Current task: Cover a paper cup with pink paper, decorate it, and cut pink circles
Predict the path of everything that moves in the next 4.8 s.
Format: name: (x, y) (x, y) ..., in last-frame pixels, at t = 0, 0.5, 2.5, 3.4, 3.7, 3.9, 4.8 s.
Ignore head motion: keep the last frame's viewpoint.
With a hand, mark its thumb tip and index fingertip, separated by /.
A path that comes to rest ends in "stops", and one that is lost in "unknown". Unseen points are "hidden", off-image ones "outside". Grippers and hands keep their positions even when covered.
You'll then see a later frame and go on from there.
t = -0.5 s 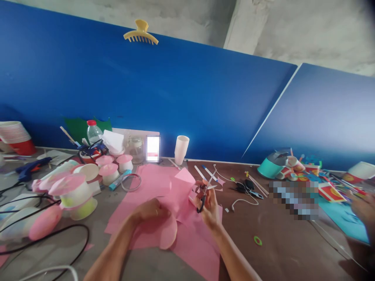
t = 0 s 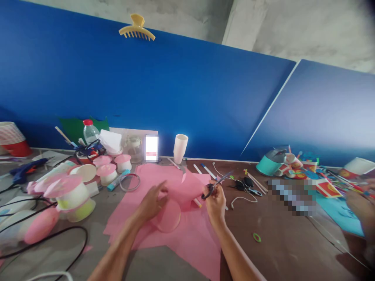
black-handled scissors: (212, 188) (218, 188) (182, 207) (181, 202) stops
pink paper circle: (168, 216) (169, 183) (159, 186) (166, 188) stops
pink paper sheet with curved cutouts: (187, 188) (187, 181) (175, 174) (182, 174) stops
left hand: (168, 197)/(169, 185) (167, 184)/(169, 188) (156, 180)/(156, 174) (164, 183)/(164, 174) stops
right hand: (202, 186)/(206, 183) (211, 182)/(213, 180) (176, 215)/(175, 211) (175, 209)/(175, 206) unknown

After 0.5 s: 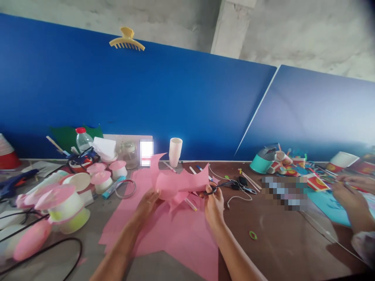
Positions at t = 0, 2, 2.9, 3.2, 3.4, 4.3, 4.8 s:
black-handled scissors: (213, 190) (178, 211) (178, 206) stops
pink paper circle: (165, 187) (155, 191) (162, 193) stops
pink paper sheet with curved cutouts: (182, 184) (171, 178) (177, 177) stops
left hand: (162, 189)/(165, 193) (152, 185)/(152, 179) (160, 187)/(160, 179) stops
right hand: (206, 184)/(208, 182) (173, 220)/(172, 215) (171, 213)/(172, 210) unknown

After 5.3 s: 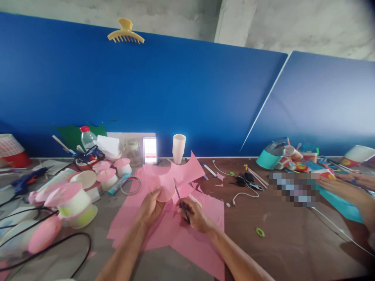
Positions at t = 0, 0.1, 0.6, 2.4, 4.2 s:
pink paper sheet with curved cutouts: (181, 174) (181, 174) (181, 174) (181, 181) (172, 174)
left hand: (164, 184)/(165, 177) (164, 184)/(165, 177) (164, 183)/(164, 178) (167, 189)/(167, 188) (168, 188)/(167, 194)

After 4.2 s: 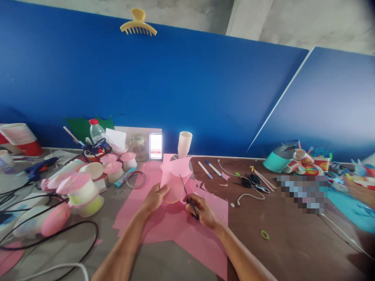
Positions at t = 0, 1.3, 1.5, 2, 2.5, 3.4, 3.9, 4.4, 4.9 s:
black-handled scissors: (189, 198) (186, 200) (186, 200) (186, 200) (188, 199) (196, 196) (199, 191) (192, 197) (190, 198)
pink paper circle: (172, 190) (169, 189) (169, 189) (169, 189) (169, 189) (180, 203) (184, 195) (175, 187) (175, 186)
pink paper sheet with curved cutouts: (178, 170) (172, 172) (171, 172) (170, 171) (173, 171) (175, 182) (173, 174) (181, 170) (182, 169)
left hand: (173, 184)/(171, 190) (168, 184)/(165, 184) (168, 184)/(166, 185) (168, 184)/(167, 184) (169, 183)/(170, 183) (183, 196)/(181, 185) (188, 199)/(190, 192) (180, 188)/(180, 187) (179, 187)/(178, 188)
right hand: (183, 204)/(184, 204) (180, 208)/(183, 207) (180, 207)/(183, 207) (180, 209)/(182, 207) (182, 205)/(183, 204) (185, 200)/(189, 193) (189, 194)/(194, 189) (183, 202)/(185, 196) (182, 203)/(183, 200)

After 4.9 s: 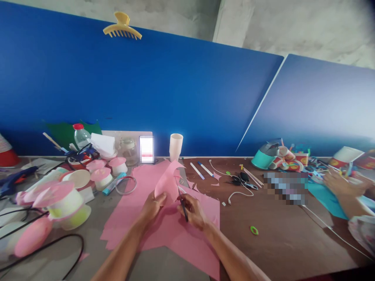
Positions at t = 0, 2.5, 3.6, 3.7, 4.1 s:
pink paper sheet with curved cutouts: (173, 173) (179, 176) (181, 177) stops

